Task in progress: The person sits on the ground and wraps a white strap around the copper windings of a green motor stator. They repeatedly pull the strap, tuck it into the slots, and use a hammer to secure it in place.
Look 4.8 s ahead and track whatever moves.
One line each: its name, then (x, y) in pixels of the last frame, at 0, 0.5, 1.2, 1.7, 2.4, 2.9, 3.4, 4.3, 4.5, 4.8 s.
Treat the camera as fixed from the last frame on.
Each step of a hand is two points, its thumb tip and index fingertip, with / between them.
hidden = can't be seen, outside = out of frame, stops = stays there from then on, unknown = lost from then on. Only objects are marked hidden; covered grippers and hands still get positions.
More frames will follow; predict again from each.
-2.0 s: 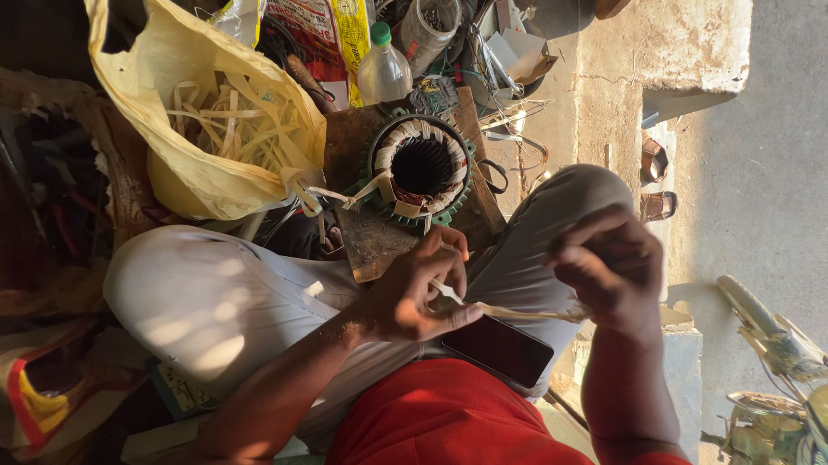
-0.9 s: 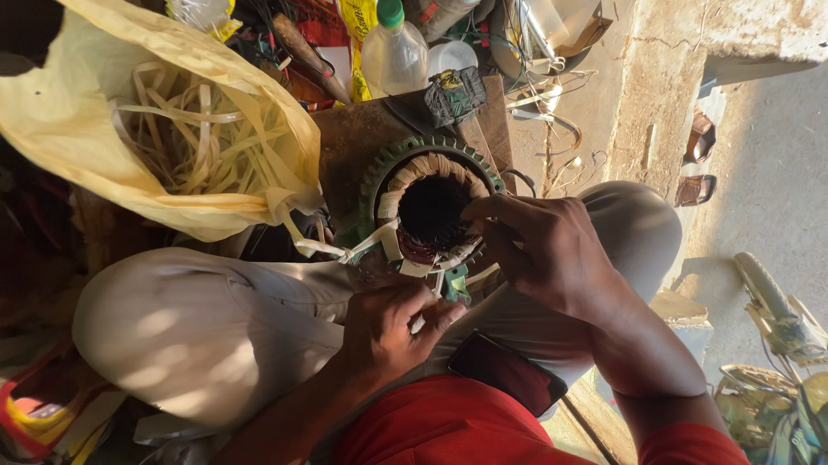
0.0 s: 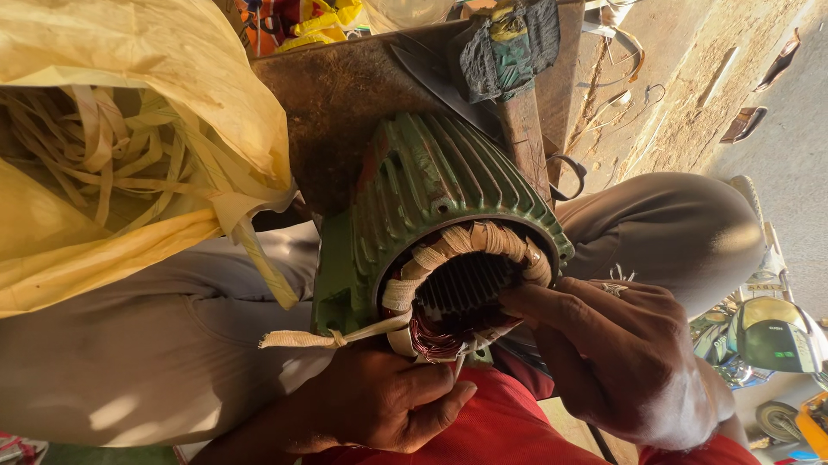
left hand: (467, 397)/(430, 398) (469, 396)/(435, 398) (472, 406)/(449, 388) (471, 411)/(442, 399) (470, 409)/(440, 399) (473, 411)/(444, 401) (470, 412)/(446, 400) (468, 404)/(434, 396) (471, 399)/(430, 394) (466, 404)/(429, 401)
right hand: (532, 318)/(518, 288) (540, 305)/(520, 277) (482, 392)/(492, 356) (482, 382)/(517, 342) (514, 307)/(510, 282) (521, 308)/(515, 287) (516, 309)/(511, 289) (523, 364)/(489, 299) (495, 331)/(468, 279) (493, 318)/(468, 306)

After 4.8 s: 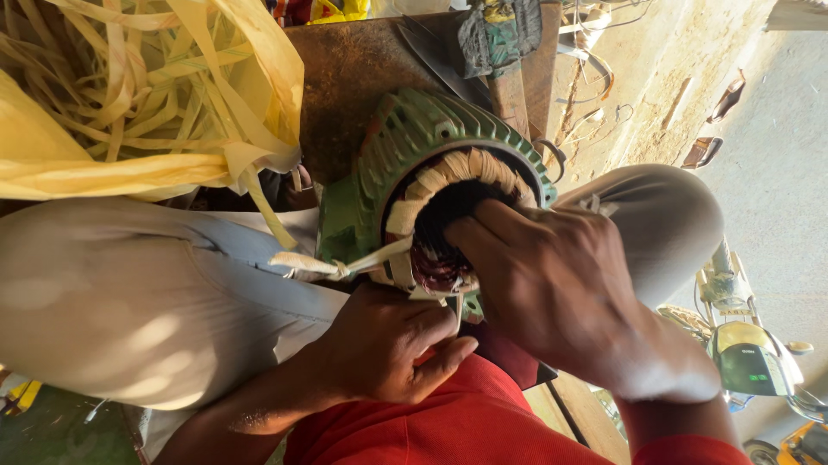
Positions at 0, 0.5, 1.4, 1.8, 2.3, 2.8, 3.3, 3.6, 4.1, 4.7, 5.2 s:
white cloth strap: (458, 307) (463, 309) (444, 301) (479, 347) (247, 324) (241, 429) (252, 378) (251, 381) (259, 372) (241, 353) (232, 365)
left hand: (468, 352)/(432, 351) (470, 362)/(453, 348) (461, 289)/(463, 275) (429, 331)/(411, 348) outside (473, 295)/(442, 286) (473, 286)/(421, 279) (459, 287)/(426, 274) (444, 288)/(428, 282) (408, 255)/(390, 281) (429, 276)/(443, 262)
right hand: (493, 256)/(470, 244) (471, 206)/(461, 215) (460, 189)/(440, 200) (499, 268)/(491, 227) (545, 399)/(547, 411) (488, 331)/(497, 363) (461, 270)/(489, 227) (478, 278)/(499, 218) (467, 300)/(473, 299) (433, 294)/(448, 292) (443, 251)/(456, 235)

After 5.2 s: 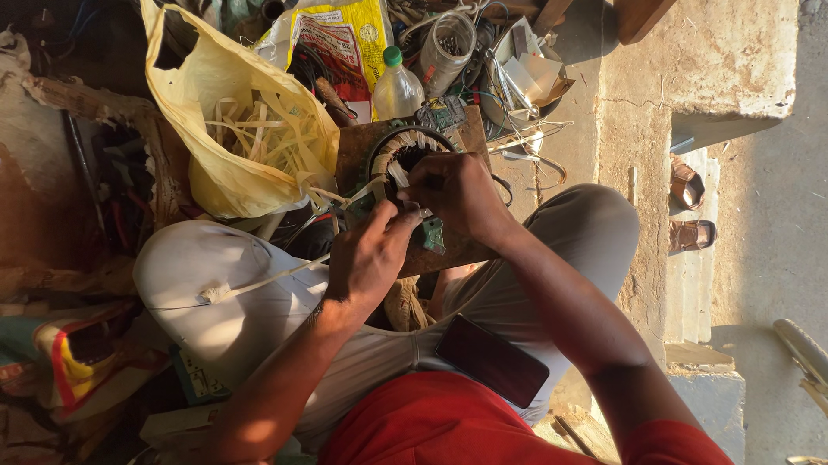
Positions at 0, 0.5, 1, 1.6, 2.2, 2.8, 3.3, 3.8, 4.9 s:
white cloth strap: (298, 269) (296, 275) (294, 279) (303, 267) (421, 221) (360, 285) (417, 292) (426, 286) (417, 282)
green motor stator with copper windings: (409, 171) (409, 171) (409, 171) (409, 171) (409, 171) (423, 185) (422, 186) (417, 185) (413, 181)
left hand: (411, 225)/(414, 210) (409, 222)/(418, 207) (407, 221)/(424, 207) (425, 209)/(394, 200) (423, 225)/(408, 216) (420, 222)/(414, 215) (409, 227)/(426, 207) (433, 275)/(428, 277) (427, 282)/(409, 276)
right hand: (408, 194)/(414, 186) (408, 186)/(409, 182) (420, 183)/(426, 180) (428, 197)/(434, 196) (411, 171)/(411, 168) (391, 243)/(380, 248) (409, 371)/(425, 375) (434, 212)/(418, 204) (476, 177)/(473, 137)

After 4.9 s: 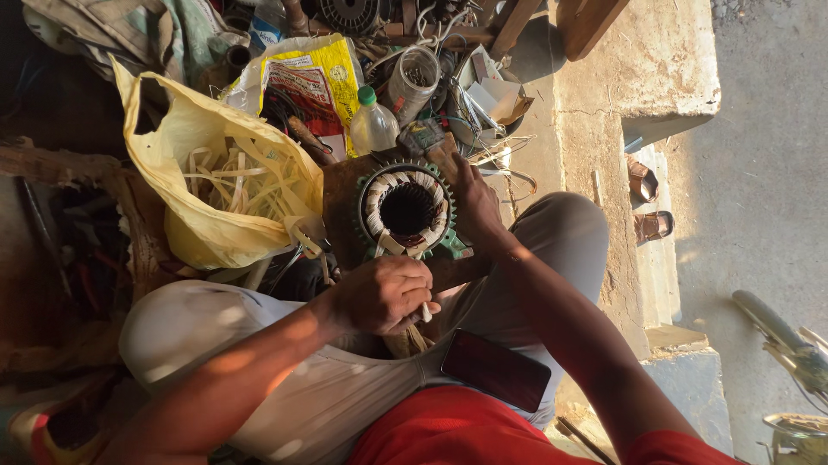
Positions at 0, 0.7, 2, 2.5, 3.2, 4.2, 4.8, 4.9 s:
white cloth strap: (424, 307) (414, 292) (393, 265) (394, 264) (385, 258) (421, 301) (434, 249) (439, 251)
black-headed hammer with wooden handle: (440, 158) (442, 164) (491, 232) (465, 170) (552, 246) (480, 245) hidden hidden
left hand: (434, 306)/(415, 302) (424, 288)/(405, 288) (399, 258)/(397, 269) (399, 255)/(396, 268) (382, 247)/(392, 262) (430, 297)/(424, 301) (437, 227)/(435, 273) (445, 234)/(433, 280)
right hand: (459, 191)/(452, 154) (463, 182)/(423, 163) (490, 272)/(501, 231) (489, 202)/(463, 168) (527, 302)/(570, 259) (476, 286)/(510, 240) (562, 305)/(565, 296) (559, 303)/(560, 297)

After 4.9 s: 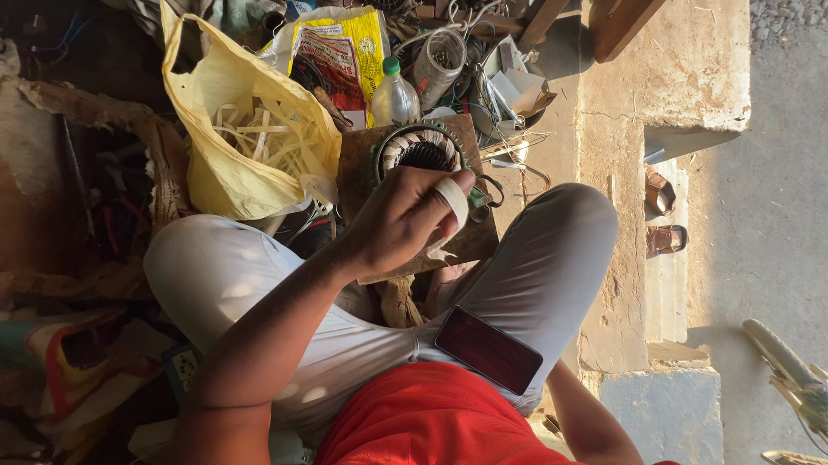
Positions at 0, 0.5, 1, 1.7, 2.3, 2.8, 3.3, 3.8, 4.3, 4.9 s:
white cloth strap: (454, 201) (459, 286) (530, 281) (439, 265) (434, 245) (456, 256) (461, 253) (450, 234) (455, 231) (440, 224)
left hand: (463, 184)/(445, 231) (473, 270)/(460, 296) (471, 312)/(460, 305) (453, 279)/(452, 269) (454, 285)/(455, 272) (450, 272)/(447, 272) (449, 252)/(444, 254) (447, 284)/(435, 233) (455, 265)/(453, 264) (449, 268)/(438, 274)
right hand: (554, 299)/(556, 294) (462, 342)/(454, 290) (673, 193)/(679, 183) (484, 280)/(464, 264) (481, 271)/(465, 262) (494, 269)/(462, 249) (481, 205)/(468, 206) (454, 151)/(444, 152) (452, 160)/(439, 165) (426, 182)/(393, 174)

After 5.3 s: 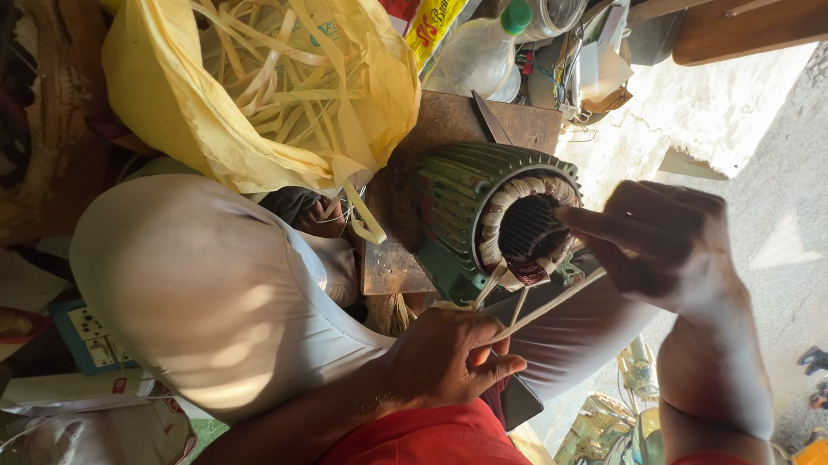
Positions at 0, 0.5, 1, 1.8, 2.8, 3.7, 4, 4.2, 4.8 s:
white cloth strap: (537, 311) (542, 322) (551, 316) (548, 312) (556, 332) (542, 309) (543, 286) (546, 298) (552, 318)
left hand: (522, 371)/(493, 358) (526, 378)/(502, 351) (530, 379)/(497, 355) (535, 380)/(508, 347) (547, 387)/(529, 359) (572, 384)/(551, 313) (578, 380)/(547, 316) (585, 388)/(556, 294) (601, 399)/(572, 293)
right hand: (572, 227)/(563, 216) (567, 237)/(553, 239) (565, 216)/(553, 228) (555, 236)/(547, 231) (522, 220)/(517, 202) (539, 195)/(532, 219) (514, 187)/(515, 191) (510, 193)/(505, 194) (506, 221)/(504, 216)

